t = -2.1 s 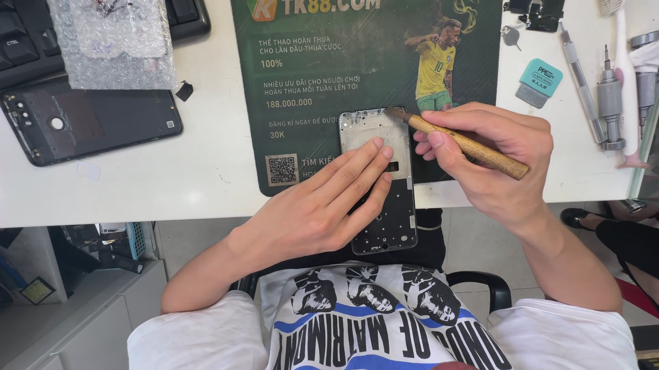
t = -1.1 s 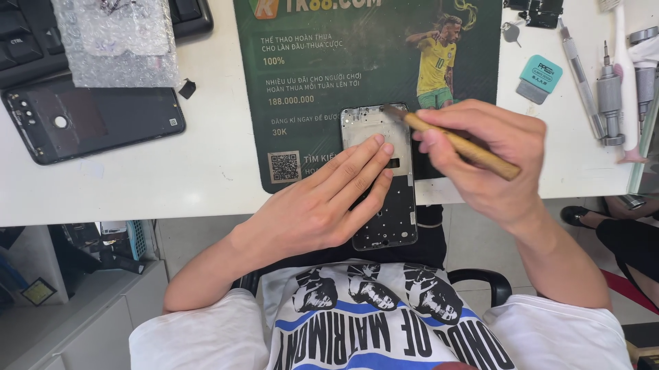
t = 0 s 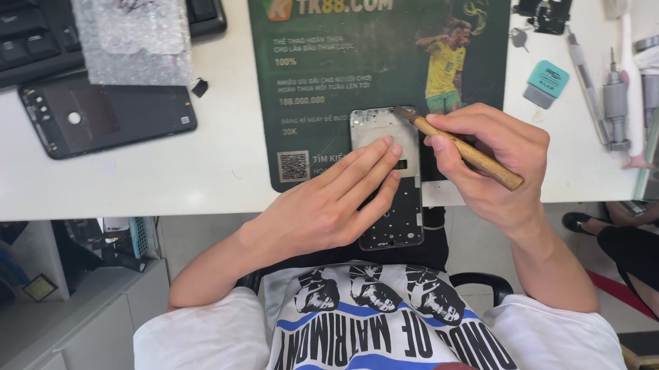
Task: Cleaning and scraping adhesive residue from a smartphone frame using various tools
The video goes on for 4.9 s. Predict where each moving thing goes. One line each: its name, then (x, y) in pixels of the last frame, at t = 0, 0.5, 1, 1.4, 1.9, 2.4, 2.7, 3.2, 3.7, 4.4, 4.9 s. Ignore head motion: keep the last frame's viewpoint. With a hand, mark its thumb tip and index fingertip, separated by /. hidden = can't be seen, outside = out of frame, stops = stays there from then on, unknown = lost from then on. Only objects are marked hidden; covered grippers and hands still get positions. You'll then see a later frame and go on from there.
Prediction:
wooden-handled scraper: (457, 146) (452, 149) (438, 154) (436, 152) (424, 152) (425, 154) (427, 154) (426, 149) (426, 148) (424, 149) (415, 153)
right hand: (429, 135)/(428, 121) (428, 136)/(426, 125) (416, 139)/(413, 129) (411, 142)/(407, 128) (404, 140)/(400, 130) (401, 140)/(400, 131) (400, 141)/(399, 130) (402, 141)/(399, 129) (407, 139)/(403, 127) (402, 141)/(397, 129) (392, 141)/(389, 129)

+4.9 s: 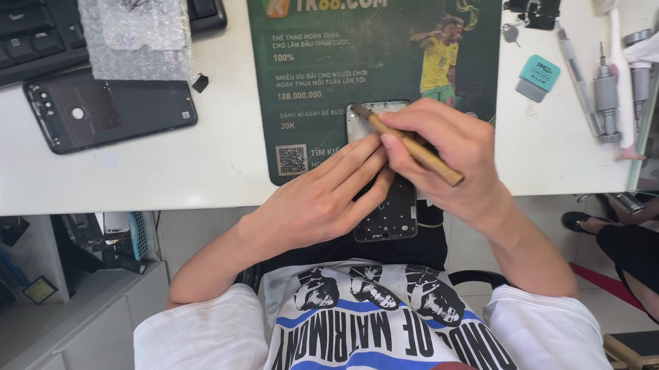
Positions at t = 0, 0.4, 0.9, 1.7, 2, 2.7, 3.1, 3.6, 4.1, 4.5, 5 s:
wooden-handled scraper: (408, 143) (402, 146) (432, 145) (444, 152) (427, 159) (435, 154) (447, 162) (432, 160) (438, 155) (453, 147) (453, 143)
right hand: (386, 132)/(382, 120) (386, 135)/(385, 124) (414, 133)/(413, 121) (431, 135)/(429, 128) (420, 140)/(422, 131) (426, 138)/(425, 128) (435, 146)/(438, 135) (428, 141)/(429, 136) (428, 137)/(430, 128) (436, 133)/(435, 122) (431, 130)/(431, 119)

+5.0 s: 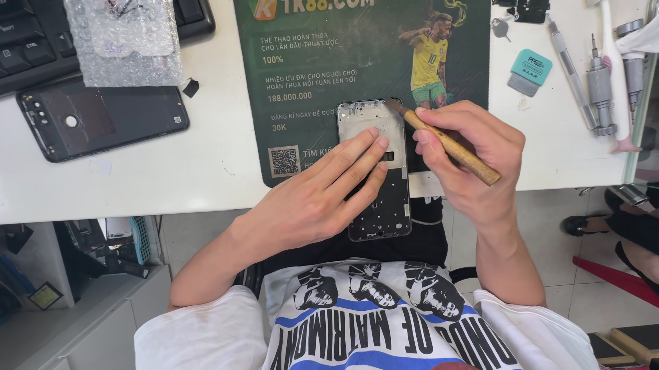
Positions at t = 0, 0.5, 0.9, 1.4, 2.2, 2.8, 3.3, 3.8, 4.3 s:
wooden-handled scraper: (443, 141) (431, 155) (443, 143) (441, 149) (424, 138) (427, 138) (395, 141) (430, 151) (470, 119)
right hand: (421, 128)/(421, 117) (423, 137)/(424, 129) (423, 128)/(421, 120) (424, 135)/(424, 124) (401, 126)/(396, 115) (394, 127)/(390, 115) (376, 131)/(371, 118) (415, 133)/(415, 123) (434, 127)/(442, 96)

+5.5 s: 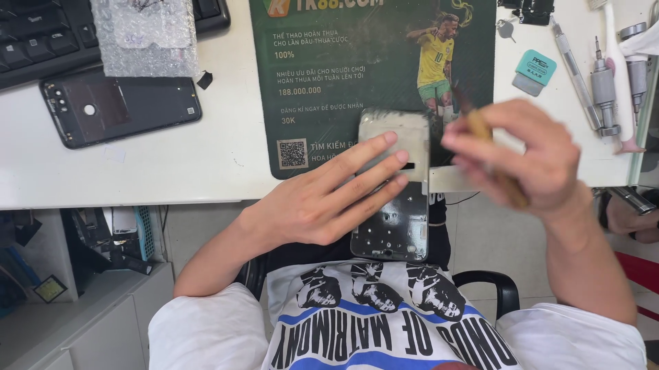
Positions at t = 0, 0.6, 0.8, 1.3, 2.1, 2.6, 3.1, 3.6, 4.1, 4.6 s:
silver and black smartphone frame: (392, 186) (384, 153) (366, 145) (359, 143) stops
wooden-handled scraper: (490, 149) (426, 177) (426, 186) (490, 142) (474, 143) (474, 139) (471, 138) (477, 132) (479, 139) (463, 143)
left hand: (378, 195)/(403, 176) (396, 232)/(396, 150) (383, 175)/(387, 139) (383, 176)/(377, 141) stops
right hand: (455, 156)/(446, 143) (423, 156)/(406, 167) (414, 184)/(407, 175) (456, 131)/(463, 112) (441, 131)/(444, 117) (437, 128)/(439, 112) (435, 126)/(437, 108) (445, 121)/(447, 103) (444, 128)/(445, 110) (431, 130)/(432, 111)

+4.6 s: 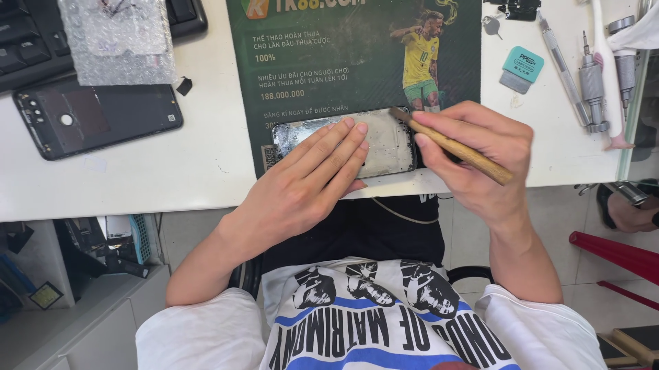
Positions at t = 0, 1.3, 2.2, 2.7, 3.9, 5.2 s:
wooden-handled scraper: (451, 145) (434, 147) (442, 148) (425, 150) stops
right hand: (418, 131)/(419, 112) (404, 132)/(403, 115) (406, 132)/(405, 114) (396, 135)/(395, 118) stops

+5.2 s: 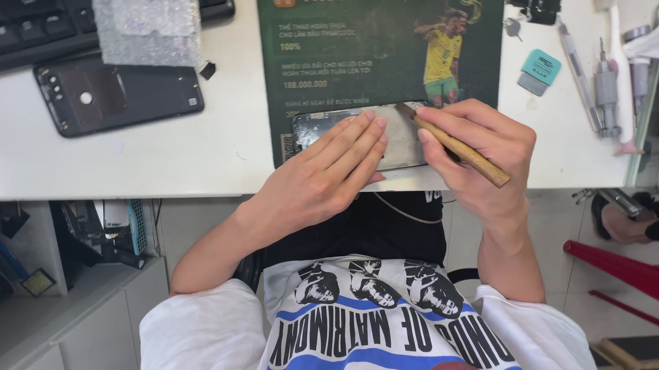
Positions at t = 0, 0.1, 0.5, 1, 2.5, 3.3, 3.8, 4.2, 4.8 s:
wooden-handled scraper: (452, 144) (439, 145) (424, 146) (436, 144) (402, 147) (414, 144) (392, 144) (394, 140) (381, 140)
left hand: (388, 174)/(386, 138) (389, 175)/(388, 136) (389, 173)/(385, 137) (387, 173)/(386, 136) (384, 170)/(374, 144) (380, 170)/(379, 146) (372, 172)/(377, 152) (370, 177)/(379, 148) (369, 175)/(376, 154)
right hand: (418, 128)/(419, 112) (406, 127)/(406, 112) (398, 129)/(395, 117) (404, 127)/(402, 114) (378, 131)/(373, 119) (380, 127)/(374, 117) (365, 132)/(357, 116) (365, 129)/(357, 115) (351, 132)/(343, 117)

